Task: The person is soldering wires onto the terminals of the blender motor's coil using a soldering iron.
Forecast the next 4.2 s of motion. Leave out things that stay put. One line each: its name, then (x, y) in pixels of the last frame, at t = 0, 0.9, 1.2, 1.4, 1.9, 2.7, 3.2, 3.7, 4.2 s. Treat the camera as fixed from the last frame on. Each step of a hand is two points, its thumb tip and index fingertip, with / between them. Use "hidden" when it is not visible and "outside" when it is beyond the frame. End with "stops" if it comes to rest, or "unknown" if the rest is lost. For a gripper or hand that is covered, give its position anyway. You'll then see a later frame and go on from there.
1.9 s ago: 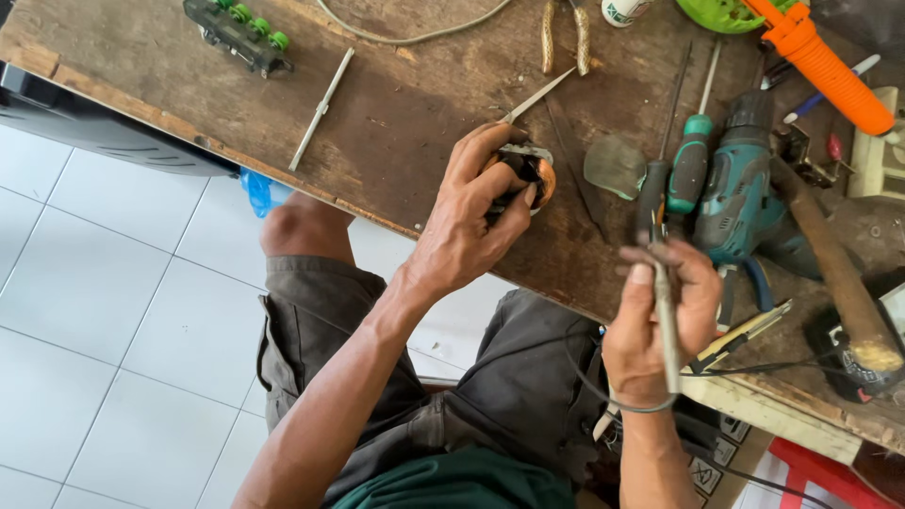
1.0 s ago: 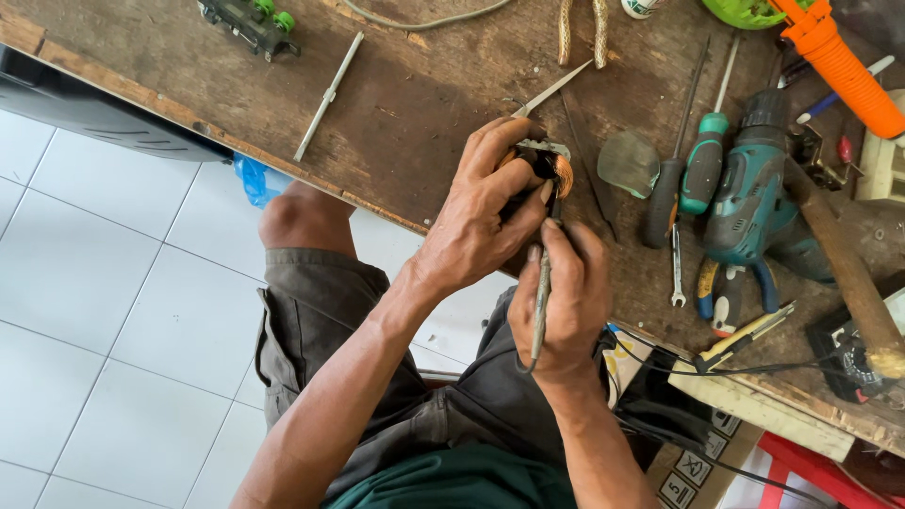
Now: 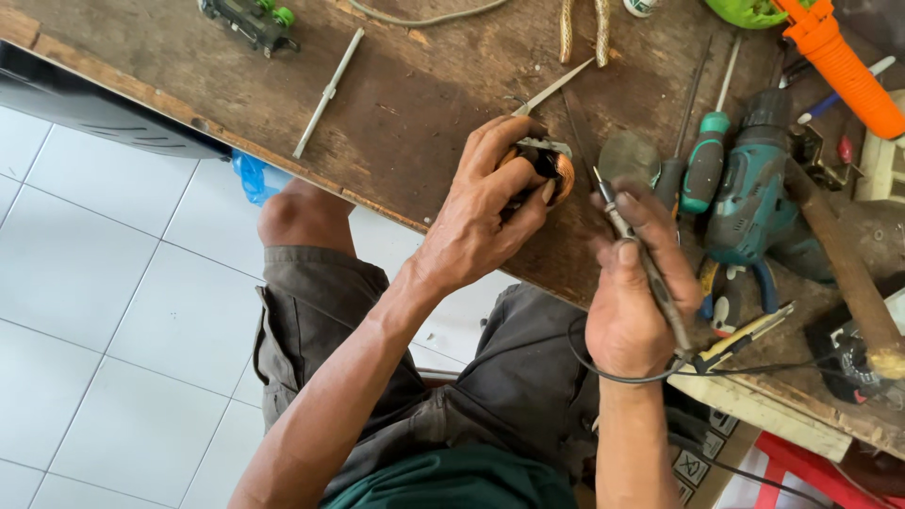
grey corded soldering iron: (646, 264) (645, 238) (647, 243) (652, 254) (630, 267) (628, 258) (676, 221) (667, 232) (666, 224)
right hand: (626, 242)/(620, 201) (622, 225)/(611, 204) (620, 229)/(612, 209) (622, 234)/(619, 210) (600, 230)/(607, 214) (593, 223)/(598, 206) (622, 198)/(618, 197) (622, 203)/(619, 196) (615, 191)/(611, 191)

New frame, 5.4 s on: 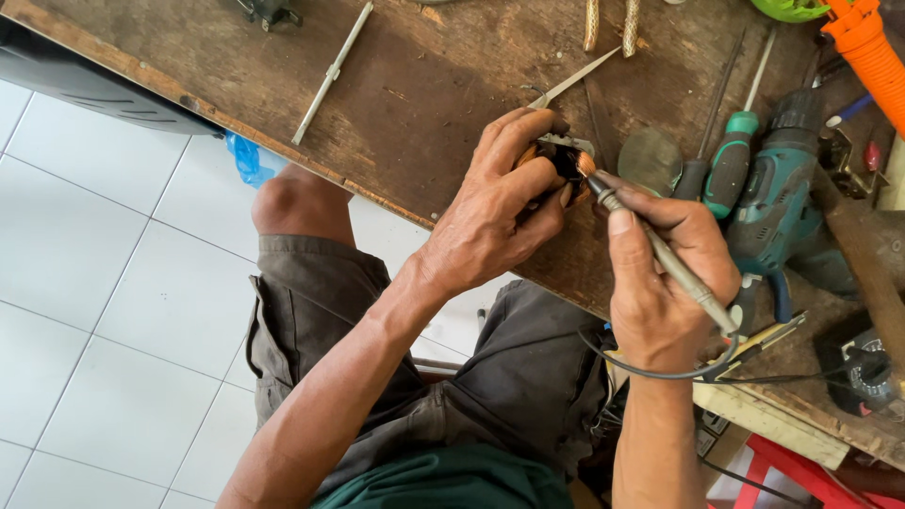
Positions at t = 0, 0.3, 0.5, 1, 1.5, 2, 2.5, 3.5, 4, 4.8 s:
grey corded soldering iron: (662, 250) (666, 261) (665, 255) (663, 256) (667, 252) (671, 249) (673, 257) (659, 252) (655, 267) (646, 255)
left hand: (565, 188)/(553, 188) (566, 189)/(551, 188) (574, 194)/(553, 190) (574, 189)/(566, 179) (574, 190)/(555, 187) (573, 191)/(560, 183) (572, 193)/(584, 163) (565, 202)/(587, 202) (561, 192)/(563, 146) (566, 186)/(550, 104)
right hand: (625, 210)/(627, 196) (634, 222)/(635, 209) (634, 216)/(635, 204) (630, 218)/(629, 202) (636, 214)/(635, 203) (640, 222)/(634, 205) (647, 228)/(640, 207) (633, 226)/(630, 199) (630, 239)/(634, 212) (625, 222)/(631, 199)

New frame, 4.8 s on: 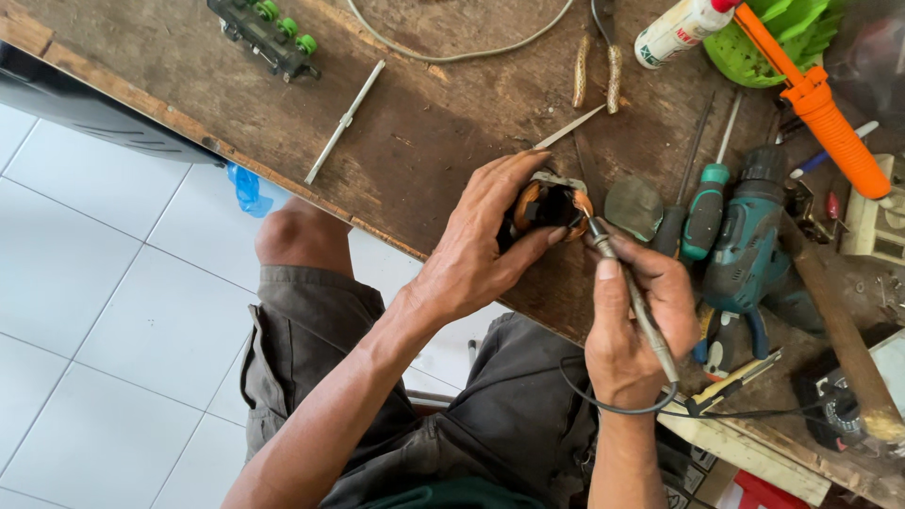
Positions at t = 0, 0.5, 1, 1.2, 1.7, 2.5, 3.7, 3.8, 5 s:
grey corded soldering iron: (632, 296) (642, 278) (647, 271) (645, 282) (642, 279) (682, 232) (669, 276) (664, 281) (648, 303)
left hand: (558, 231)/(544, 158) (561, 228)/(540, 148) (559, 232)/(540, 151) (560, 231)/(540, 149) (560, 233)/(543, 156) (561, 234)/(535, 141) (530, 253)/(547, 171) (534, 248)/(542, 172) (552, 232)/(549, 170)
right hand: (612, 265)/(617, 244) (617, 247)/(625, 235) (621, 247)/(627, 234) (623, 257)/(630, 239) (619, 249)/(624, 235) (644, 207)/(651, 205) (637, 253)/(648, 219) (631, 250)/(634, 221) (611, 274)/(621, 244)

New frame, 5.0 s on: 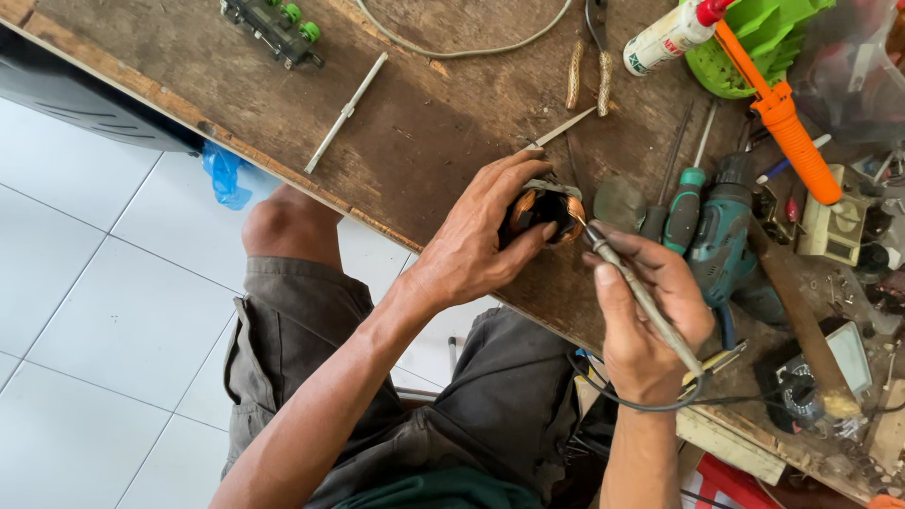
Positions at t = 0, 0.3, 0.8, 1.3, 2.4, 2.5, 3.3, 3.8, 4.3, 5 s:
motor stator with copper coils: (544, 212) (545, 212) (545, 214) (548, 211) (551, 212) (551, 211) (550, 210) (551, 212) (554, 212) (563, 213)
grey corded soldering iron: (641, 294) (637, 294) (634, 293) (637, 289) (664, 293) (657, 297) (634, 284) (644, 279) (649, 272) (657, 267)
left hand: (551, 226)/(549, 166) (547, 224)/(548, 167) (542, 225)/(551, 173) (544, 224)/(547, 166) (552, 225)/(547, 157) (552, 225)/(548, 156) (550, 226)/(547, 163) (553, 226)/(550, 163) (559, 228)/(553, 157) (558, 255)/(546, 151)
right hand: (607, 266)/(615, 238) (601, 262)/(611, 246) (603, 258)/(610, 249) (609, 257)/(615, 242) (641, 263)/(645, 247) (626, 264)/(630, 249) (603, 245)/(610, 237) (616, 244)/(617, 236) (623, 244)/(624, 231) (627, 241)/(633, 224)

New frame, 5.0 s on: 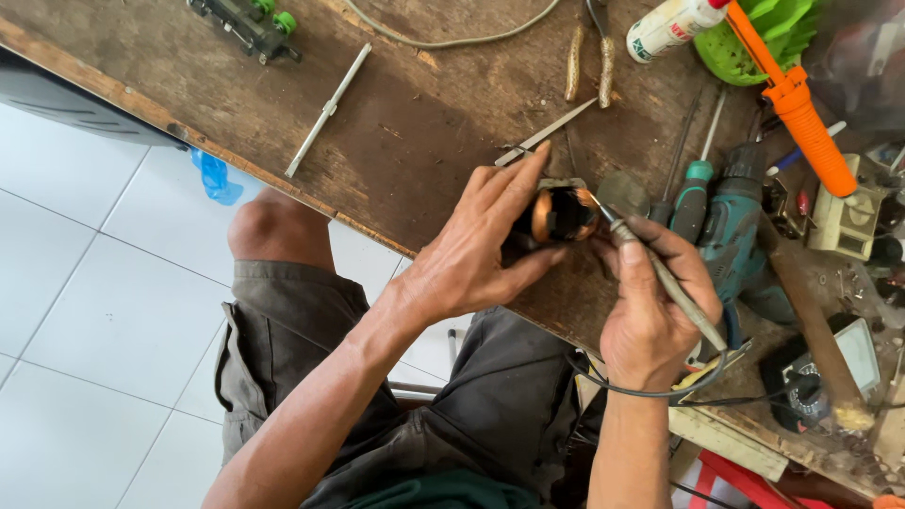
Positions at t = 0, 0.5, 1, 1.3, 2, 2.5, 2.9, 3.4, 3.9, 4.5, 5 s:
motor stator with copper coils: (561, 215) (552, 203) (554, 207) (555, 212) (556, 217) (556, 213) (558, 216) (555, 212) (553, 215) (548, 230) (557, 224)
grey corded soldering iron: (660, 271) (657, 269) (659, 270) (659, 273) (661, 275) (660, 277) (660, 275) (666, 272) (655, 282) (614, 283) (609, 283)
left hand: (556, 259)/(542, 149) (558, 247)/(529, 140) (557, 247)/(536, 143) (551, 250)/(545, 151) (549, 250)/(550, 152) (551, 249)/(545, 147) (552, 252)/(554, 158) (548, 248)/(543, 146) (546, 250)/(545, 153) (556, 261)/(561, 194) (574, 236)/(558, 233)
right hand: (629, 244)/(636, 226) (628, 243)/(633, 224) (628, 244)/(633, 225) (627, 245)/(630, 230) (628, 244)/(627, 232) (629, 247)/(632, 232) (629, 246)/(630, 233) (635, 245)/(633, 235) (624, 249)/(628, 236) (573, 267)/(594, 233) (567, 269)/(590, 236)

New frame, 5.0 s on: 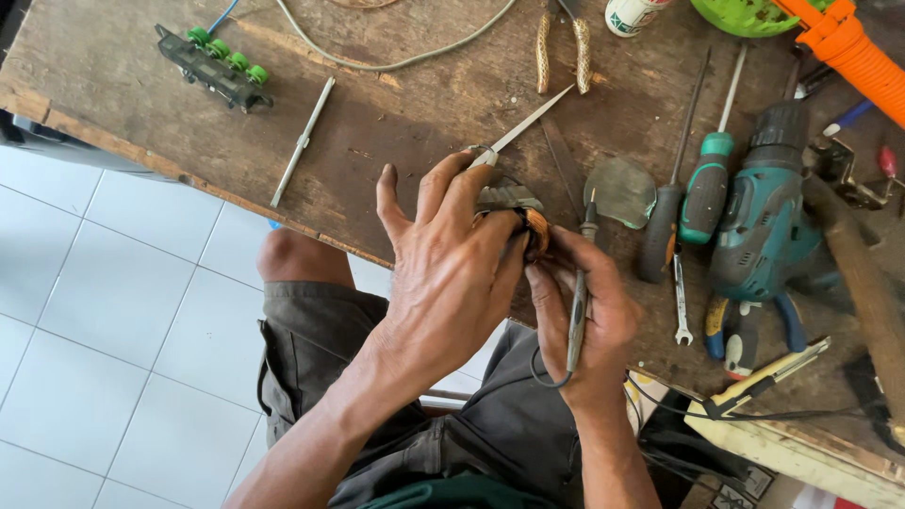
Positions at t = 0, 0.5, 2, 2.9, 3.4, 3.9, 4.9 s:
grey corded soldering iron: (581, 283) (577, 284) (575, 282) (574, 279) (574, 280) (628, 303) (619, 278)
left hand: (522, 237)/(511, 235) (531, 234)/(514, 241) (513, 230)/(507, 224) (520, 230)/(511, 217) (508, 236)/(501, 215) (517, 276)/(489, 174) (512, 274)/(486, 177)
right hand: (535, 272)/(556, 234) (538, 273)/(557, 236) (534, 262)/(554, 232) (539, 257)/(550, 240) (532, 260)/(547, 236) (593, 276)/(606, 234) (580, 245)/(594, 233)

